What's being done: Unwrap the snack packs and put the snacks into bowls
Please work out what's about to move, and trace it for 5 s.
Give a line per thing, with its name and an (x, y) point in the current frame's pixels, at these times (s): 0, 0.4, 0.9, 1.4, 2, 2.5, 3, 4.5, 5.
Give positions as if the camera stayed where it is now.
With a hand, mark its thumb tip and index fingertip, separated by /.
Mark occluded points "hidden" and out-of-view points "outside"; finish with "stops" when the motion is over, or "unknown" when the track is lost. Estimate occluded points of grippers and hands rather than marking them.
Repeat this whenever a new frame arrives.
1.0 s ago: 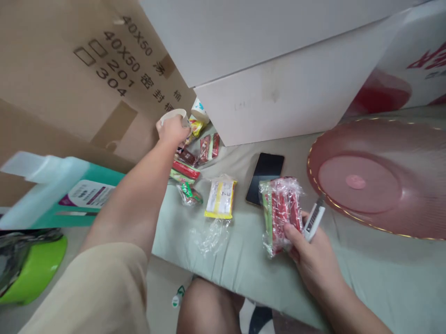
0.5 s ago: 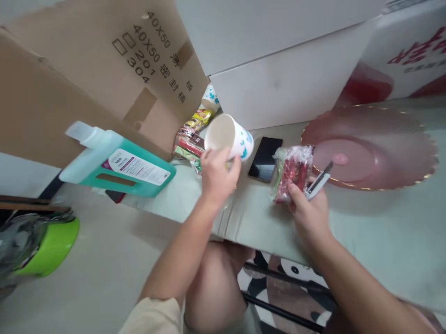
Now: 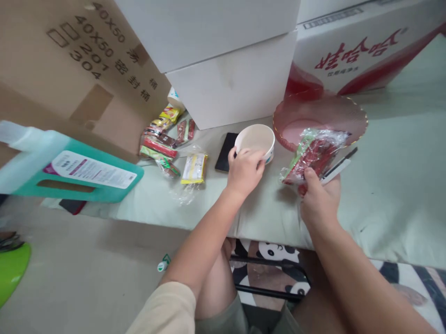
bunch of red and green snack sticks: (314, 158) (276, 168) (253, 179) (245, 170) (235, 160) (233, 165) (255, 177) (274, 188) (265, 184)
white utility knife: (339, 166) (301, 172) (280, 171) (268, 183) (254, 198) (290, 176) (301, 180) stops
clear plastic wrap: (316, 153) (278, 162) (254, 176) (246, 167) (233, 156) (232, 163) (255, 173) (280, 188) (271, 184)
left hand: (260, 161)/(266, 160) (275, 190)/(271, 161) (256, 202)/(239, 163) (249, 188)/(250, 167) (234, 178)/(233, 160) (236, 179)/(226, 161) (260, 192)/(251, 170) (245, 180)/(244, 179) (252, 170)/(252, 175)
right hand: (305, 166)/(316, 161) (276, 175)/(276, 172) (264, 175)/(265, 165) unknown

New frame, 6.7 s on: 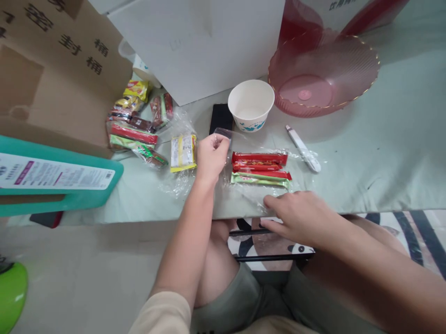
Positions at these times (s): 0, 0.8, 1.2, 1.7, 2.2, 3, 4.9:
bunch of red and green snack sticks: (260, 169) (260, 169) (260, 169) (260, 169) (252, 176) (292, 145) (320, 82)
clear plastic wrap: (260, 174) (262, 181) (261, 191) (262, 206) (252, 198) (244, 181) (255, 173)
left hand: (226, 143)/(230, 145) (261, 209)/(267, 188) (233, 211)/(230, 216) (224, 236)/(202, 241) (235, 196)/(225, 201) (218, 144)/(215, 163) (183, 159)/(190, 173)
right hand: (265, 216)/(274, 211) (284, 215)/(279, 208) (295, 211)/(298, 214) (307, 214)/(315, 222) (261, 198)/(249, 170) (287, 145)/(268, 138) unknown

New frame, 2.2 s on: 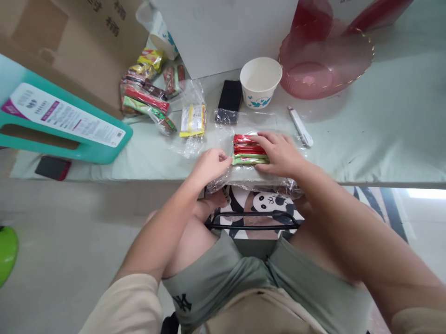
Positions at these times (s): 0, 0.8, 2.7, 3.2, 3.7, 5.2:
bunch of red and green snack sticks: (251, 149) (290, 121) (319, 66) stops
clear plastic wrap: (249, 162) (245, 140) (255, 133) (255, 138) (268, 135) (256, 133)
left hand: (235, 159)/(226, 163) (228, 104)/(222, 122) (197, 109)/(199, 130) (229, 107)/(230, 109) (233, 118)/(224, 116) (221, 106)/(210, 114)
right hand: (257, 164)/(249, 140) (285, 112)/(270, 110) unknown

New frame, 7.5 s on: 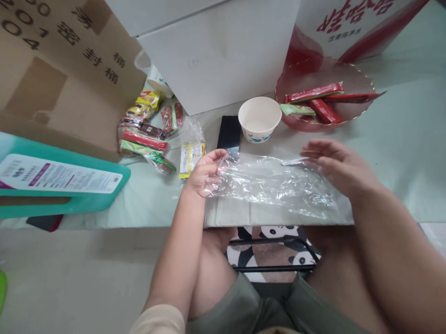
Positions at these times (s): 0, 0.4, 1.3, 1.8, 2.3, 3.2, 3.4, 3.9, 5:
clear plastic wrap: (273, 183) (272, 214) (274, 168) (270, 162) (270, 173) (270, 171) (269, 170) (268, 171) (264, 168)
left hand: (220, 175)/(223, 154) (239, 181)/(243, 164) (270, 175)/(270, 164) (260, 163)/(258, 160) (248, 164)/(248, 170) (265, 170)/(257, 157) (263, 167)/(257, 159) (256, 163)/(251, 163) (253, 163)/(245, 159)
right hand: (311, 160)/(308, 144) (280, 193)/(267, 181) (285, 160)/(286, 153) (280, 162)/(277, 158) (285, 169)/(290, 172) (275, 167)/(280, 163) (273, 167)/(278, 169) (286, 159)/(284, 162) (275, 167)/(283, 166)

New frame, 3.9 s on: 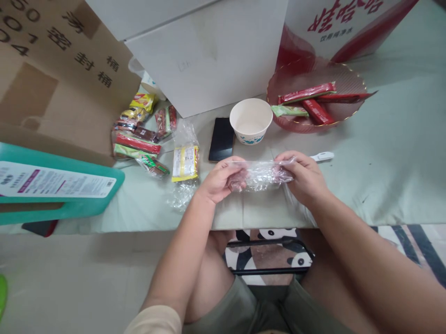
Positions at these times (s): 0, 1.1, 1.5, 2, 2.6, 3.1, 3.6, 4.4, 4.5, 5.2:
clear plastic wrap: (260, 174) (256, 171) (266, 162) (258, 168) (256, 175) (257, 179) (256, 177) (219, 148) (222, 147) hidden
left hand: (247, 167)/(243, 166) (245, 167)/(237, 162) (254, 170)/(245, 168) (257, 174)/(255, 170) (257, 169)/(253, 167) (258, 169)/(251, 173) (253, 172)/(249, 172) (220, 149)/(213, 157) (223, 149)/(215, 156) (223, 140)/(227, 122)
right hand: (277, 162)/(276, 165) (267, 170)/(275, 169) (264, 168)/(268, 158) (253, 176)/(253, 168) (259, 176)/(263, 172) (259, 175)/(264, 173) (269, 167)/(264, 168) (250, 179)/(246, 177) (249, 183)/(244, 183) (252, 185)/(246, 186)

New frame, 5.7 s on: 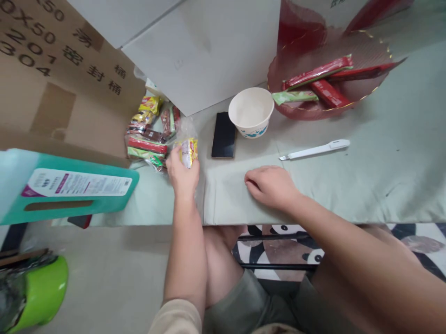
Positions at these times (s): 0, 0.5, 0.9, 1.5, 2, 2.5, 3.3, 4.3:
white utility knife: (315, 150) (315, 150) (315, 150) (315, 150) (315, 150) (315, 150) (308, 152) (274, 152)
plastic-wrapped yellow snack pack: (187, 152) (164, 153) (254, 170) (266, 186) (240, 166) (251, 170) (241, 158) (246, 154)
left hand: (196, 163)/(182, 146) (152, 160)/(171, 139) (246, 189)/(257, 163) (265, 173)/(259, 154) (234, 153)/(231, 155) (247, 160)/(247, 160) (247, 168)/(239, 160) (247, 167)/(250, 164)
right hand: (249, 182)/(251, 188) (248, 181)/(250, 185) (260, 157)/(256, 152) (268, 169)/(256, 172) (253, 186)/(240, 170) (246, 193)/(244, 192) (303, 164)/(296, 153) (266, 152)/(263, 147)

